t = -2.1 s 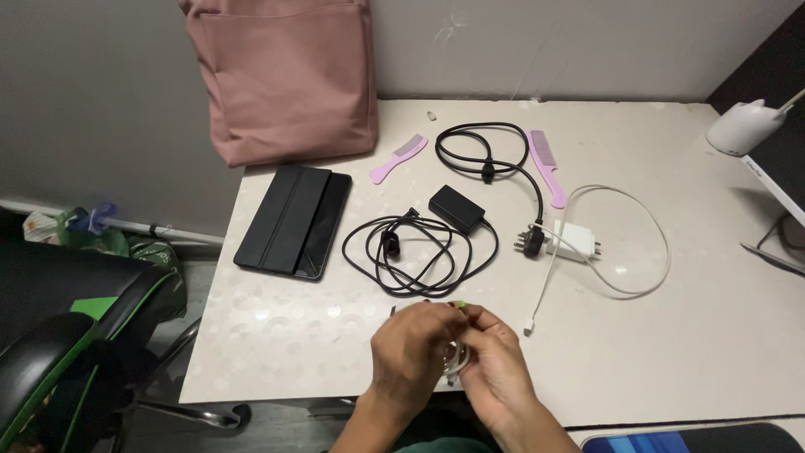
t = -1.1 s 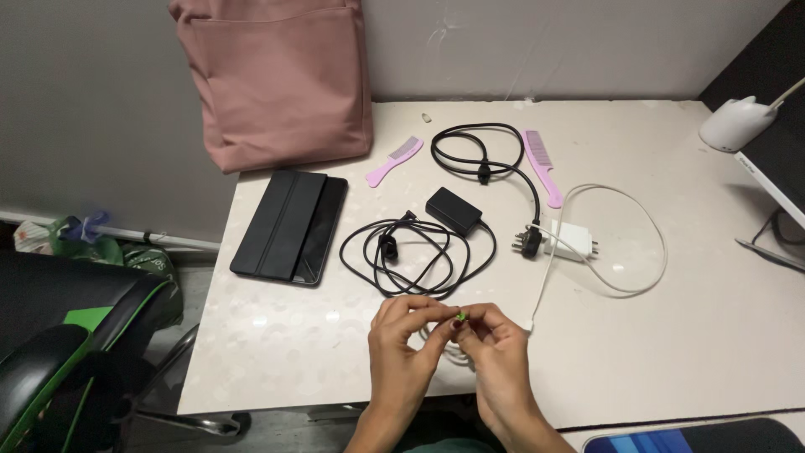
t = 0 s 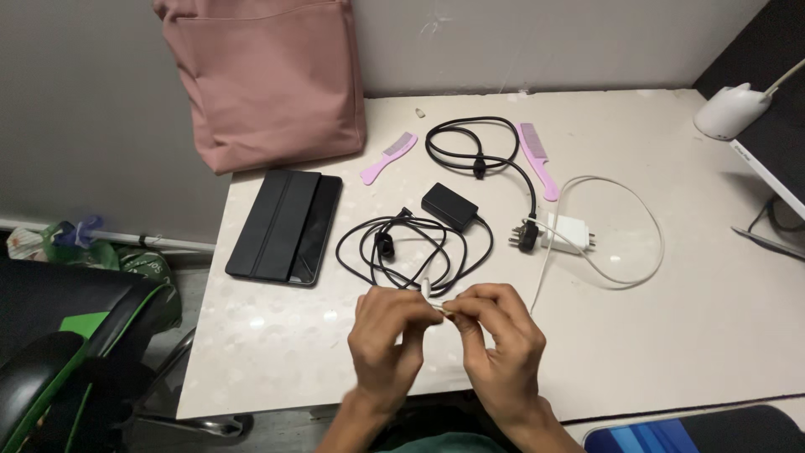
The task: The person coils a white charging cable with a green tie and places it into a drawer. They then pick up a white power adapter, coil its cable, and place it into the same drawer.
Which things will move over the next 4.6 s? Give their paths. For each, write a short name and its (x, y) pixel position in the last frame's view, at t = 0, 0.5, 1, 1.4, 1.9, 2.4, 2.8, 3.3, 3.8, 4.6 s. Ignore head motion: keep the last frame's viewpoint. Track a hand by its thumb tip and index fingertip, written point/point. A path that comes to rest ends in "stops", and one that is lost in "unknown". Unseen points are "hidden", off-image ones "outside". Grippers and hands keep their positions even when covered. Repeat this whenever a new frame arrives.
white coiled cable with green tie: (435, 306) (445, 294) (446, 295) (450, 297) (445, 295) (452, 299) (451, 297) (441, 315) (436, 310) (405, 312)
left hand: (428, 313)/(433, 314) (442, 304)/(437, 296) (441, 302)/(440, 296) (444, 297)/(447, 298) (442, 296)/(446, 294) (446, 297)/(450, 296) (448, 295)/(451, 291) (436, 298)/(439, 288) (412, 297)/(413, 289) (414, 319)/(403, 299)
right hand: (456, 308)/(452, 302) (459, 304)/(461, 299) (458, 295)/(455, 287) (458, 303)/(457, 295) (456, 306)/(451, 292) (454, 302)/(452, 293) (450, 298)/(455, 290) (470, 291)/(475, 286) (484, 292)/(486, 285) (439, 305)/(429, 296)

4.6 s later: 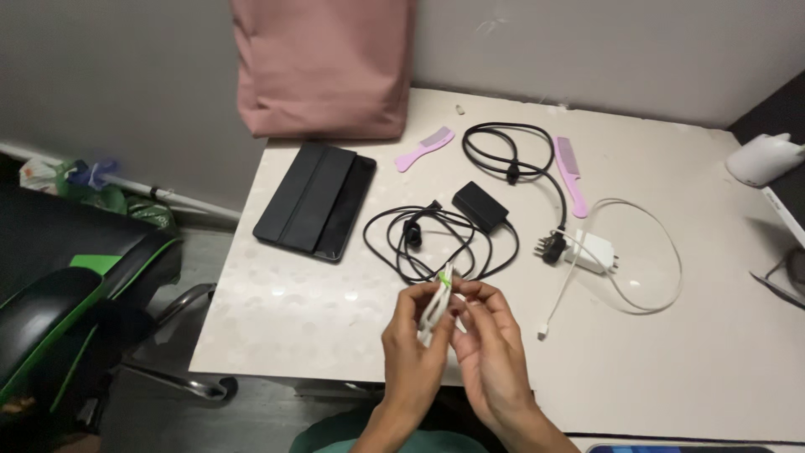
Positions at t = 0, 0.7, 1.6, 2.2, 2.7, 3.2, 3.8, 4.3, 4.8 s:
white coiled cable with green tie: (440, 305) (445, 296) (368, 291) (346, 378) outside (310, 446) outside outside (381, 437)
desk drawer: hidden hidden hidden (399, 364) (394, 377) (400, 414) outside stops
left hand: (451, 313)/(440, 291) (415, 273)/(432, 261) (346, 288)/(347, 268) (308, 394)/(320, 361) outside/(264, 439) outside/(281, 429) outside/(321, 446) (340, 452)/(358, 419) (357, 420)/(371, 422)
right hand: (476, 302)/(466, 292) (476, 285)/(465, 260) (404, 421)/(399, 387) (399, 421)/(402, 400) outside outside outside outside/(387, 433) (394, 436)/(391, 411)

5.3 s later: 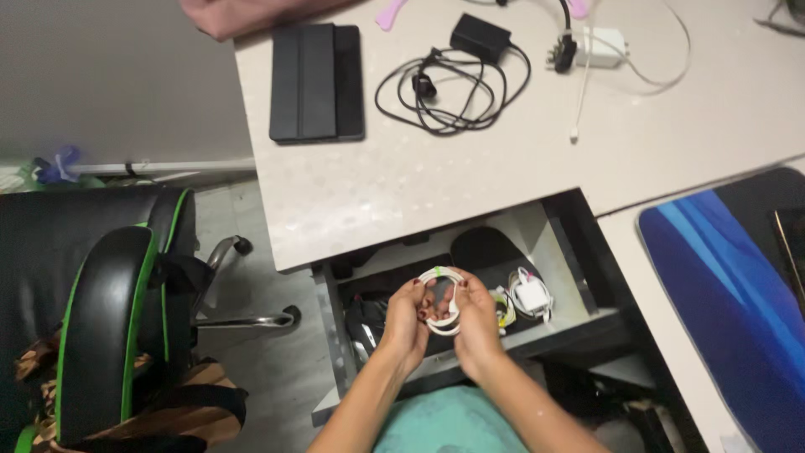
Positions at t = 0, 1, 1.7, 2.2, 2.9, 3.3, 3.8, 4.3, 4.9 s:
white coiled cable with green tie: (441, 299) (444, 286) (435, 309) (425, 329) (424, 327) (427, 334) stops
white coiled cable with yellow and red ties: (501, 306) (501, 306) (501, 306) (501, 306) (501, 306) (506, 324) (494, 322) (501, 319) (512, 311)
black twist tie: hidden hidden hidden hidden hidden hidden (491, 285) (539, 251) (640, 109)
left hand: (421, 281)/(434, 281) (421, 278)/(436, 273) (408, 296)/(413, 300) (413, 306)/(411, 315) (460, 316)/(457, 311) (492, 341)/(496, 335) (484, 353)/(480, 345) (487, 341)/(486, 336) (493, 329)/(496, 320)
right hand: (457, 285)/(444, 274) (488, 270)/(464, 259) (450, 296)/(447, 282) (444, 317)/(442, 311) (505, 310)/(508, 301) (498, 297)/(499, 295) (503, 284)/(503, 285) (605, 209)/(598, 207) (536, 285)/(525, 271)

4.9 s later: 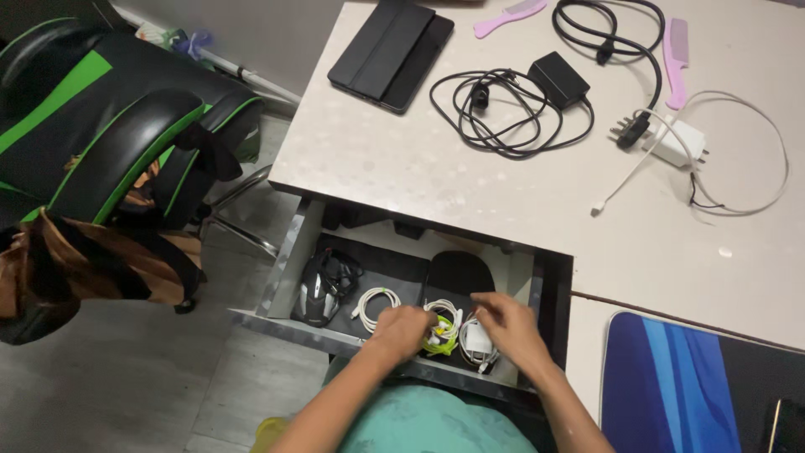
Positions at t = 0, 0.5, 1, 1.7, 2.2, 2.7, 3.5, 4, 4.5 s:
white coiled cable with yellow and red ties: (441, 320) (395, 308) (372, 305) (373, 307) (368, 311) (369, 311) (369, 312) (364, 310) (363, 309)
left hand: (423, 331)/(432, 326) (366, 324)/(374, 304) (355, 298)/(354, 295) (353, 297)/(359, 299) (361, 299)/(369, 291) (364, 300)/(363, 281) (356, 302)/(353, 286) (342, 315)/(357, 304) (340, 324)/(365, 299)
right hand: (478, 309)/(477, 293) (412, 310)/(411, 301) (384, 306)/(387, 299) (392, 303)/(390, 308) (379, 315)/(391, 300) (382, 313)/(381, 310) (378, 314)/(380, 312) (380, 327)/(370, 311) (385, 328)/(377, 310)

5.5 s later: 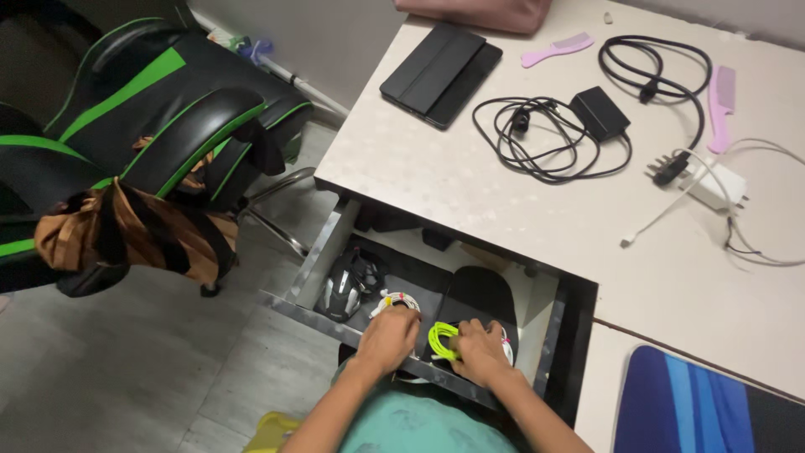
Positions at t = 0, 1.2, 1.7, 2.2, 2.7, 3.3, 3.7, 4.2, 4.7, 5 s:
white coiled cable with yellow and red ties: (398, 308) (375, 309) stops
neon green coiled cable: (445, 340) (398, 307) (393, 311) (394, 310) (397, 314) (391, 314) stops
left hand: (416, 322)/(416, 318) (376, 298)/(378, 287) (370, 309)/(374, 301) (380, 313)/(388, 308) (386, 313)/(399, 296) (380, 293)/(386, 286) (376, 289)/(383, 283) (370, 294)/(372, 293) stops
right hand: (457, 364)/(454, 350) (412, 312)/(413, 298) (407, 313)/(407, 297) (419, 337)/(400, 309) (463, 324)/(457, 317) (452, 359)/(447, 358) (445, 363)/(445, 354) (453, 358)/(444, 349) (404, 307)/(412, 298) (400, 306)/(404, 301)

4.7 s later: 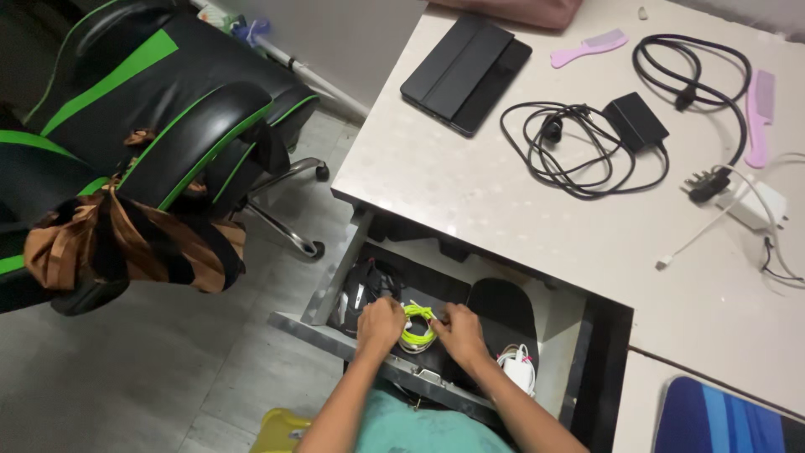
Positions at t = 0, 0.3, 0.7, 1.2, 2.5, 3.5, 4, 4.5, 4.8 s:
white coiled cable with yellow and red ties: (414, 342) (414, 342) (414, 342) (414, 342) (414, 342) (414, 342) (414, 342) (419, 325) (409, 321)
neon green coiled cable: (418, 325) (416, 326) (458, 338) (474, 346) (466, 329) (479, 349) (475, 345) (478, 339) (478, 339)
left hand: (398, 305)/(397, 306) (400, 309)/(398, 303) (448, 336)/(449, 309) (468, 342)/(468, 329) (466, 316)/(471, 294) (455, 341)/(462, 313) (443, 316)/(445, 301) (395, 300)/(397, 292) (397, 296)/(400, 286)
right hand: (433, 322)/(441, 312) (429, 321)/(433, 315) (480, 334)/(479, 330) (496, 338)/(494, 338) (490, 310)/(481, 299) (485, 343)/(486, 327) (483, 339)/(488, 320) (424, 321)/(431, 310) (422, 316)/(426, 308)

